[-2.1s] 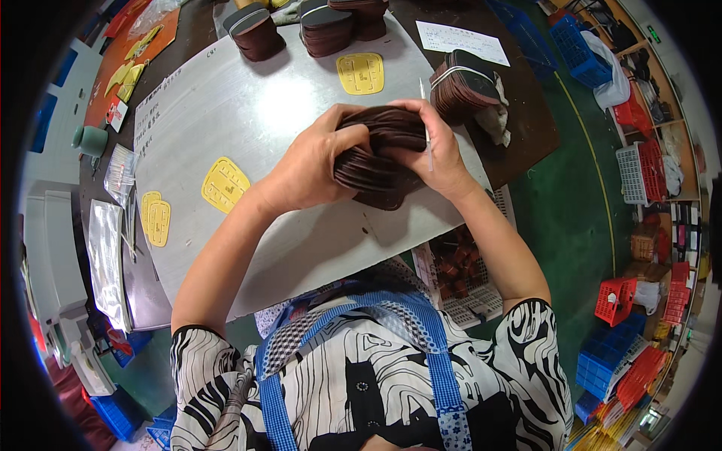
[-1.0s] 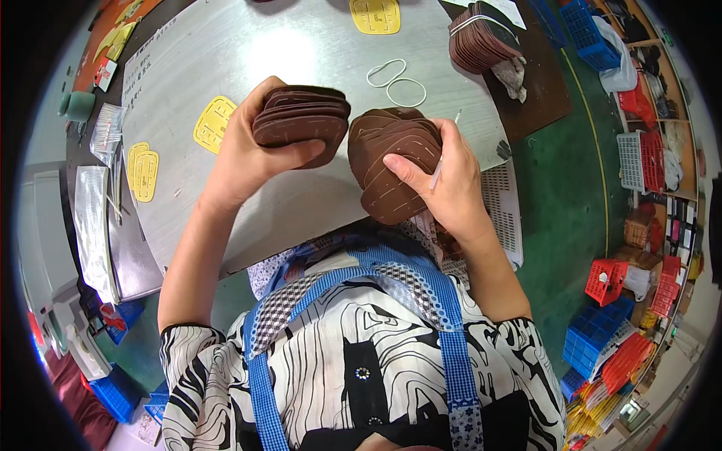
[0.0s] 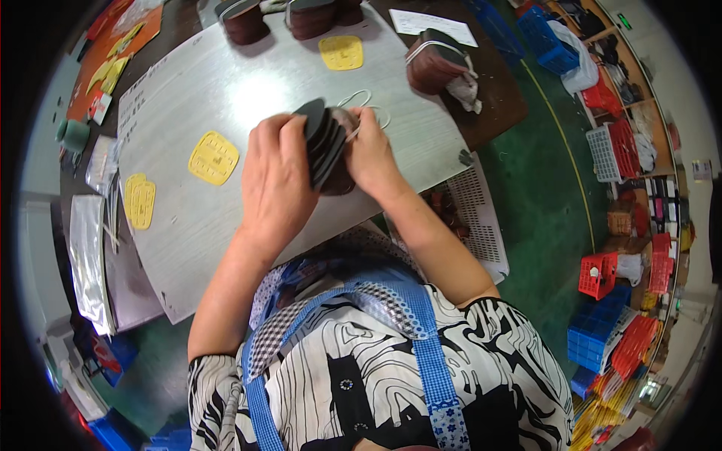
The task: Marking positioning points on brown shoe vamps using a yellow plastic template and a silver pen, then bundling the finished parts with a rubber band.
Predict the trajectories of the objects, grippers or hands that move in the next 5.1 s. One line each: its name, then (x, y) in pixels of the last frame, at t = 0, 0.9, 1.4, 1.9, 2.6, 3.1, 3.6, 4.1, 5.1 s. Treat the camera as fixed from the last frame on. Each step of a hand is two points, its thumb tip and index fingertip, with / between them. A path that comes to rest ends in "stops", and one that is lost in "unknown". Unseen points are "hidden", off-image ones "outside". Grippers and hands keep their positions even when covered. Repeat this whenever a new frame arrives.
silver pen: (354, 132) (369, 94) (319, 72) (298, 87) (315, 83) (316, 107) (342, 113) (377, 99) (372, 177)
stack of brown shoe vamps: (327, 147) (302, 90) (290, 103) (287, 108) (294, 112) (288, 113) (295, 128) (285, 119) (298, 132)
white rubber band: (367, 104) (367, 104) (367, 104) (367, 104) (367, 104) (367, 104) (361, 107) (356, 109) (369, 82)
left hand: (309, 167)/(298, 116) (299, 108)/(281, 54) (280, 128)/(268, 58) (300, 139)/(256, 63) (306, 144)/(262, 68) (298, 155)/(265, 71) (290, 152)/(272, 91) (281, 139)/(272, 83) (292, 161)/(290, 93)
right hand: (330, 121)/(351, 113) (340, 70)/(358, 71) (286, 56)/(279, 58) (266, 81)/(278, 47) (285, 72)/(283, 58) (273, 144)/(289, 73) (304, 132)/(308, 88) (368, 106)/(376, 102) (322, 178)/(307, 142)

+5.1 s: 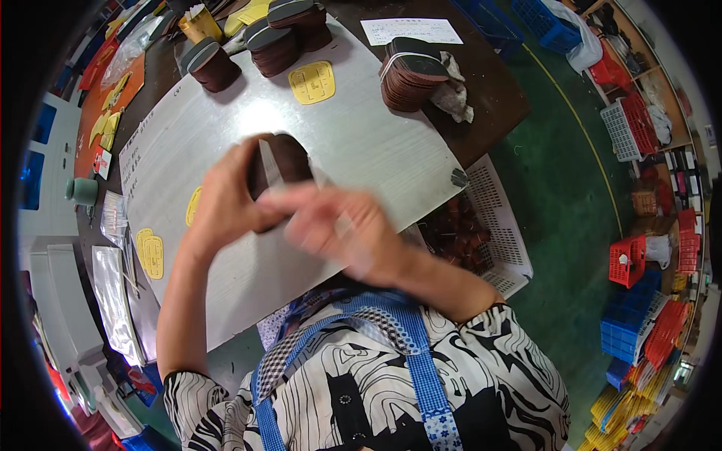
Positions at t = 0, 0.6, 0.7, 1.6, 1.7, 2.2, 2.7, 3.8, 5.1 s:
silver pen: (342, 225) (383, 234) (373, 221) (397, 193) (400, 198) (440, 161) (407, 177) hidden (306, 95)
stack of brown shoe vamps: (280, 175) (208, 268) (265, 334) (354, 141) (349, 144) (356, 137) (355, 134) (467, 193) hidden
white rubber band: (271, 167) (228, 284) (224, 298) (340, 140) (339, 141) (349, 127) (345, 123) (476, 181) hidden
stack of brown shoe vamps: (411, 74) (411, 74) (411, 74) (411, 74) (411, 74) (411, 74) (411, 74) (531, 193) (238, 114)
white rubber band: (406, 55) (406, 55) (406, 55) (406, 55) (406, 55) (406, 55) (406, 55) (530, 190) (235, 110)
left hand: (279, 204)/(266, 137) (183, 249)/(210, 219) (230, 270)/(244, 235) (358, 158)/(317, 117) (353, 149)/(328, 132) (346, 147)/(339, 123) (342, 142)/(339, 122) (462, 214)/(449, 163) (209, 124)/(232, 110)
right hand: (290, 236)/(272, 200) (345, 251)/(363, 246) (338, 236)/(347, 245) (357, 196)/(358, 163) (361, 190)/(366, 152) (440, 152)/(430, 117) (376, 160)/(373, 158) (533, 205)/(544, 168) (266, 108)/(260, 96)

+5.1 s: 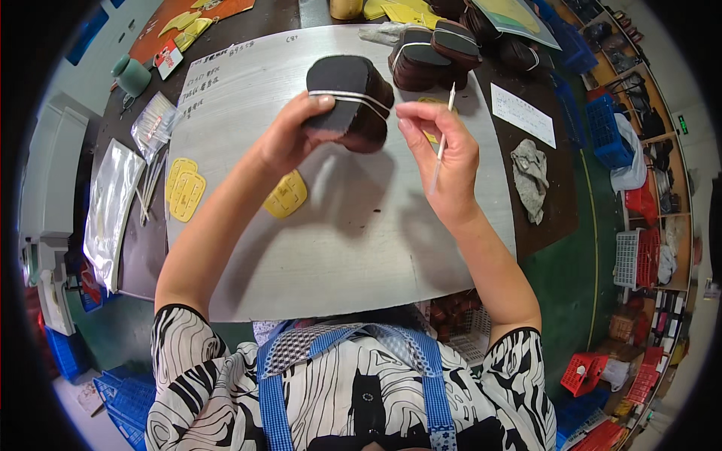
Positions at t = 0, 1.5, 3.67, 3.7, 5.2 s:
silver pen: (443, 138) (482, 247) (429, 203) (430, 203) (440, 200)
stack of brown shoe vamps: (350, 101) (361, 175) (389, 168) (389, 168) (403, 170)
white rubber band: (352, 98) (493, 176) stops
small stack of brown vamps: hidden hidden (356, 162) (356, 162) (371, 159)
left hand: (328, 98)/(350, 96) (361, 208)/(343, 135) (363, 178)/(354, 147) (363, 178)/(354, 147) (371, 172)/(368, 158)
right hand: (399, 123)/(400, 109) (439, 210)/(441, 184) (392, 187)/(427, 152) (392, 187)/(427, 152) (403, 182)/(434, 148)

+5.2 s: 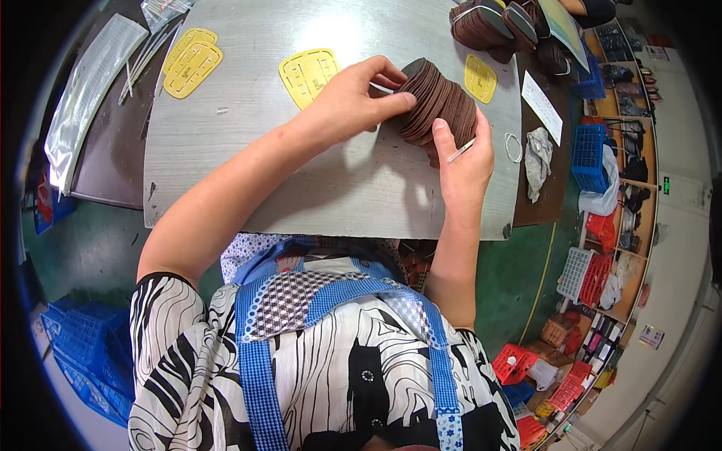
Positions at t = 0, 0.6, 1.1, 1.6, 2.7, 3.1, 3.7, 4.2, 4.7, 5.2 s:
silver pen: (463, 150) (450, 127) (472, 107) hidden (453, 148) (438, 148) (478, 218) (454, 215) (447, 209) (449, 174)
stack of brown shoe vamps: (437, 109) (429, 93) (428, 84) (349, 16) (365, 37) (383, 55) (383, 55) (383, 55) (383, 55) hidden
small stack of brown vamps: (417, 87) (397, 77) (321, 2) outside outside outside outside outside outside hidden
yellow plastic template: (309, 77) (309, 77) (309, 77) (309, 77) (433, 129) (424, 141) (439, 183) (417, 189) stops
single brown shoe vamp: hidden hidden hidden hidden hidden (377, 63) (394, 179) (400, 188) hidden hidden
left hand: (413, 99)/(404, 87) (395, 93)/(388, 82) outside outside (360, 39)/outside (337, 85)/(364, 61) (359, 235)/(390, 211) (377, 213)/(395, 181) (372, 214)/(391, 179) (374, 208)/(389, 187)
right hand: (434, 121)/(469, 102) (408, 108)/(478, 93) (439, 87)/(464, 69) (366, 21)/(389, 1) (417, 143)/(441, 121) (403, 153)/(434, 121) (457, 187)/(455, 185) (426, 195)/(432, 193) (423, 193)/(433, 186) (420, 168)/(412, 174)

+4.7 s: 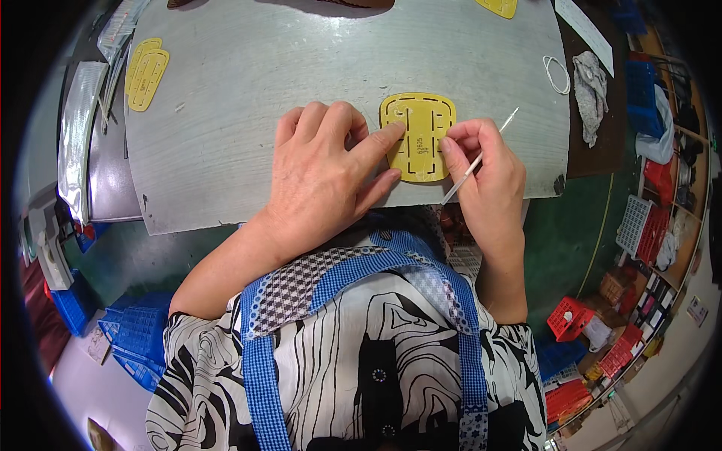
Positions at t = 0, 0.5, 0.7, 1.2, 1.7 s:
silver pen: (479, 158) (470, 112) (460, 90) (505, 134) (468, 114)
right hand: (445, 139)/(459, 129) (428, 109)/(422, 118) (425, 85)/(424, 91) (471, 116)/(458, 128) (424, 103)/(422, 108)

